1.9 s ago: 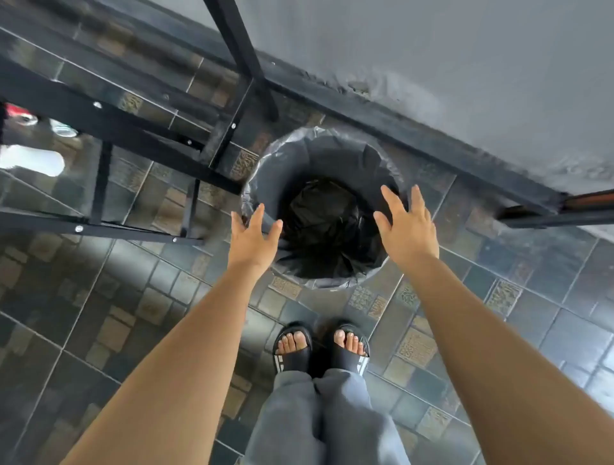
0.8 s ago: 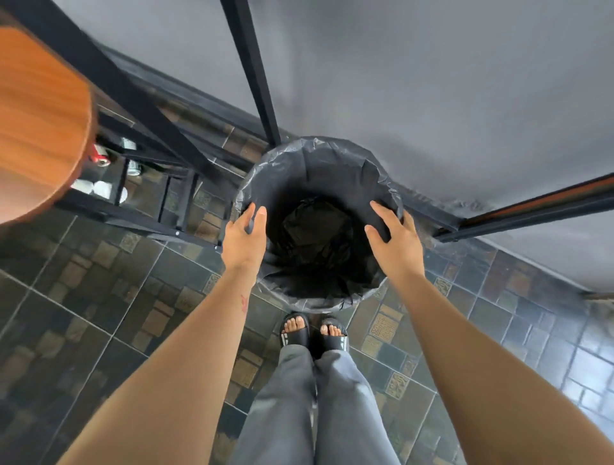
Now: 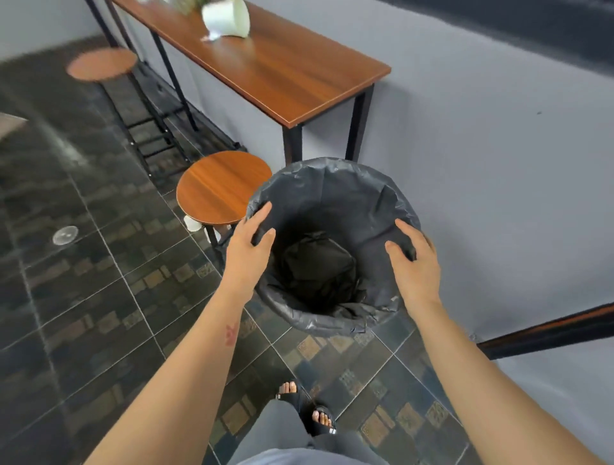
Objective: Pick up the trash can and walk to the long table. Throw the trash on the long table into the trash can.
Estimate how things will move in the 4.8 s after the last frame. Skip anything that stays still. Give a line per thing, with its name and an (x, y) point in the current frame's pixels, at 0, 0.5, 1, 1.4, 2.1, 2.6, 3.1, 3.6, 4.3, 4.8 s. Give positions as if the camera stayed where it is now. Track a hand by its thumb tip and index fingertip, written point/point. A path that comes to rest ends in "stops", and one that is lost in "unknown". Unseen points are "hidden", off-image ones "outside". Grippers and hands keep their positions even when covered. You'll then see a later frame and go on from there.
trash can with black liner: (332, 245) (183, 237) (70, 181) (107, 118) (138, 83) (147, 89) (144, 86) (136, 85) (140, 82) (159, 85)
white paper cup: (226, 18) (226, 18) (226, 18) (226, 18) (226, 18) (226, 18) (208, 1) (150, 83) (246, 187) (246, 187)
left hand: (270, 229)/(269, 201) (99, 249)/(90, 209) outside (43, 114)/(46, 85) (100, 71)/(104, 47) (105, 64)/(113, 44) (104, 58)/(113, 40) (99, 60)/(105, 39) (107, 56)/(111, 35) (123, 61)/(128, 39)
right hand: (390, 241)/(397, 217) (237, 213)/(234, 190) (119, 155)/(126, 136) (145, 100)/(154, 84) (153, 63)/(174, 53) (199, 28)/outside (194, 15)/outside (139, 97)/(150, 69) (165, 2)/outside (220, 3)/outside

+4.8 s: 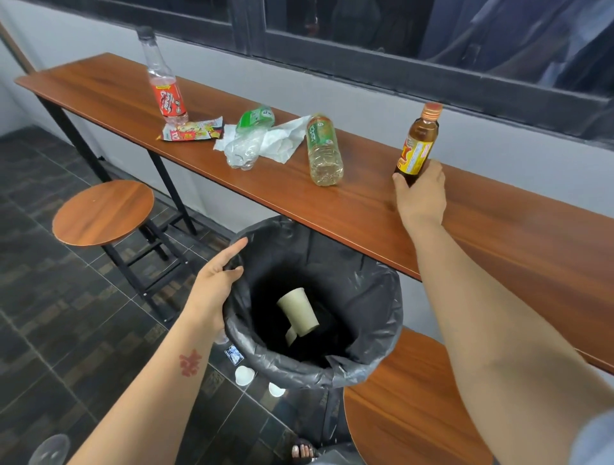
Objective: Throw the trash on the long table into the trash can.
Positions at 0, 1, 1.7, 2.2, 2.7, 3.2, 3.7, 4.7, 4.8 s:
trash can with black liner: (313, 301) (245, 294) (197, 299) (224, 270) (224, 269) (207, 284) (189, 294) (194, 248) (194, 246)
brown bottle with yellow label: (417, 146) (234, 259) (220, 310) stops
green tea bottle with yellow cap: (324, 150) (324, 150) (324, 150) (324, 150) (320, 154) (280, 205) (201, 275) (183, 253) (183, 253)
left hand: (239, 273)/(246, 240) (176, 263)/(184, 231) (142, 258)/(153, 229) (165, 236)/(173, 208) (165, 234)/(172, 207) (144, 248)/(151, 218) (123, 255)/(130, 224) (132, 218)/(138, 192) (131, 217)/(137, 192)
right hand: (399, 173)/(430, 159) (244, 278)/(254, 251) (218, 277)/(224, 251) (298, 174)/(323, 140) (311, 177)/(334, 150) (286, 241)/(305, 217) (204, 287)/(211, 258) (218, 160)/(235, 125) (224, 160)/(236, 130)

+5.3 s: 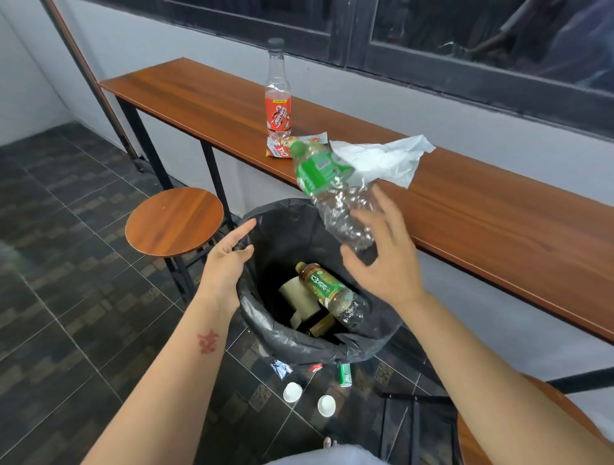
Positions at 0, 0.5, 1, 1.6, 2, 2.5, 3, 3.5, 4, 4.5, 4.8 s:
trash can with black liner: (318, 282) (312, 291) (320, 287) (325, 267) (315, 256) (264, 249) (216, 231) (204, 210) stops
clear bottle with green label and cap: (333, 193) (318, 270) (129, 194) stops
white tissue: (384, 159) (384, 159) (384, 159) (384, 159) (370, 148) (272, 174) (193, 233) (147, 162) stops
clear bottle with red label: (277, 95) (277, 95) (277, 95) (277, 95) (277, 95) (277, 95) (277, 95) (277, 95) (272, 89) (247, 89) (200, 106)
colorful snack wrapper: (286, 146) (286, 146) (286, 146) (286, 146) (286, 146) (286, 146) (286, 146) (278, 140) (302, 143) (286, 141) (237, 162)
left hand: (252, 248)/(256, 218) (242, 259)/(245, 227) (251, 255)/(253, 223) (258, 240)/(260, 212) (250, 229)/(253, 201) (211, 211)/(218, 186) (161, 196)/(165, 173) (150, 188)/(149, 165) stops
right hand: (345, 245)/(353, 213) (340, 310)/(343, 282) (334, 262)/(336, 227) (356, 170)/(369, 151) (386, 163)/(385, 157) (317, 205)/(314, 195) (231, 247)/(235, 235) (256, 139)/(281, 124) (264, 118)/(290, 113) (247, 122)/(274, 116) (196, 141)/(220, 134)

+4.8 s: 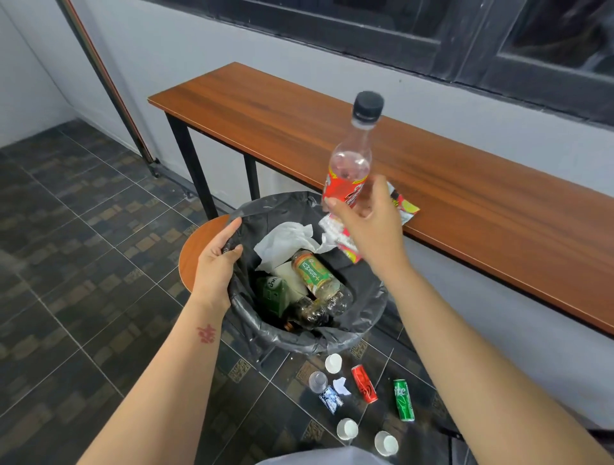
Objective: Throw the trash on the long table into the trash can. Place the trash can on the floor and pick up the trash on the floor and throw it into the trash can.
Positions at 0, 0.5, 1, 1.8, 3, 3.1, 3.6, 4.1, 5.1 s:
trash can with black liner: (307, 272) (306, 270) (304, 267) (296, 272) outside outside outside (260, 430) (248, 422)
clear bottle with red label: (351, 161) (296, 257) (258, 434) stops
colorful snack wrapper: (369, 222) (281, 284) outside outside outside outside outside outside hidden
left hand: (240, 247)/(240, 219) (238, 244)/(236, 216) (236, 243)/(233, 215) (234, 259)/(220, 222) outside outside outside (229, 458)/(210, 448) (239, 428)/(220, 423)
right hand: (326, 200)/(351, 187) (301, 281)/(313, 252) (298, 273)/(306, 242) (347, 269)/(365, 238) outside/(362, 421) outside/(352, 427) (314, 433)/(307, 407) (285, 405)/(280, 387) (282, 396)/(281, 377)

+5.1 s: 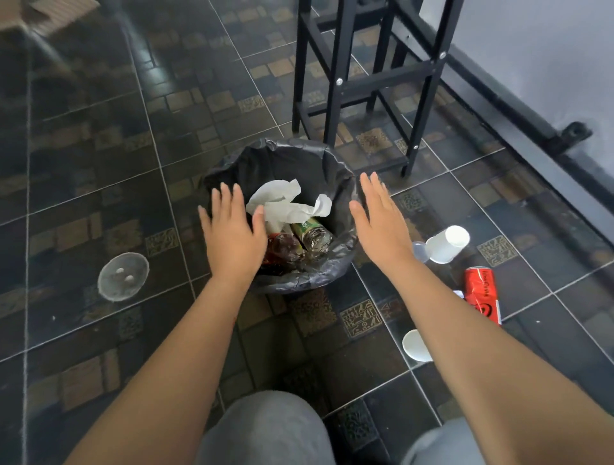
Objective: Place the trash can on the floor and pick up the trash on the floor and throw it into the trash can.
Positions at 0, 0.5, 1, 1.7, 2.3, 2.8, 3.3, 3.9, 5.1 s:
clear plastic cup: (419, 252) (419, 252) (415, 263) (398, 265) (366, 177) (269, 212) (250, 236) stops
white paper cup: (447, 244) (447, 244) (440, 247) (433, 252) (437, 171) (313, 202) (298, 201) stops
small blue packet: (416, 299) (416, 299) (416, 299) (416, 299) (416, 299) (416, 299) (416, 299) (419, 300) (411, 235)
red soda can: (483, 294) (483, 294) (483, 294) (483, 294) (483, 294) (483, 294) (483, 294) (489, 296) (448, 224)
left hand: (256, 204)/(231, 184) (428, 247)/(420, 216) (414, 261)/(416, 242) (398, 269)/(401, 243) (362, 222)/(342, 195) (277, 242)/(255, 234) (353, 264)/(337, 236) (422, 315)/(412, 281) (426, 261)/(405, 230)
right hand: (354, 200)/(364, 173) (450, 241)/(471, 217) (451, 256)/(453, 234) (436, 256)/(451, 246) (447, 198)/(486, 169) (319, 227)/(330, 204) (381, 232)/(385, 218) (486, 313)/(506, 299) (441, 260)/(468, 236)

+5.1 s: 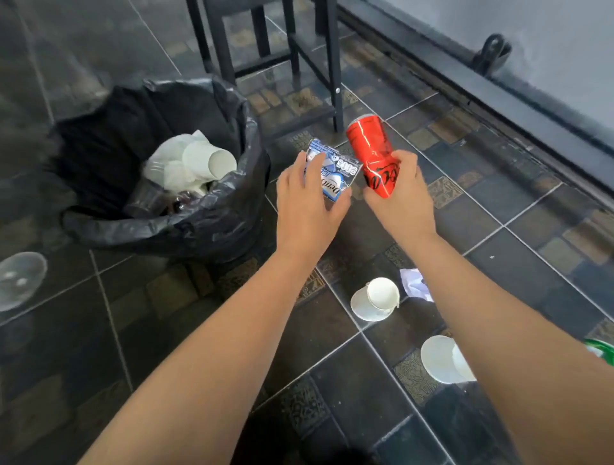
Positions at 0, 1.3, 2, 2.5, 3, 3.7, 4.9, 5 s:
trash can with black liner: (163, 171) (163, 171) (163, 171) (163, 171) (163, 171) (163, 171) (287, 174) (324, 175)
small blue packet: (333, 170) (164, 196) stops
red soda can: (374, 155) (199, 169) stops
white paper cup: (375, 299) (375, 299) (382, 294) (372, 253) (251, 125) (118, 186) (254, 199) (254, 199)
small crumpled white paper: (415, 284) hidden (416, 283) (422, 254) (307, 104) (194, 181) stops
left hand: (344, 187)/(318, 159) (289, 184)/(266, 145) (392, 306)/(390, 264) (381, 268)/(369, 228) (257, 136)/(212, 81) (115, 157)/(108, 162) (210, 168)/(197, 134) (252, 162)/(241, 130)
right hand: (365, 188)/(391, 157) (319, 155)/(333, 119) (414, 301)/(406, 266) (425, 259)/(406, 243) (299, 110)/(311, 83) (179, 131)/(188, 112) (356, 141)/(373, 103) (400, 143)/(421, 105)

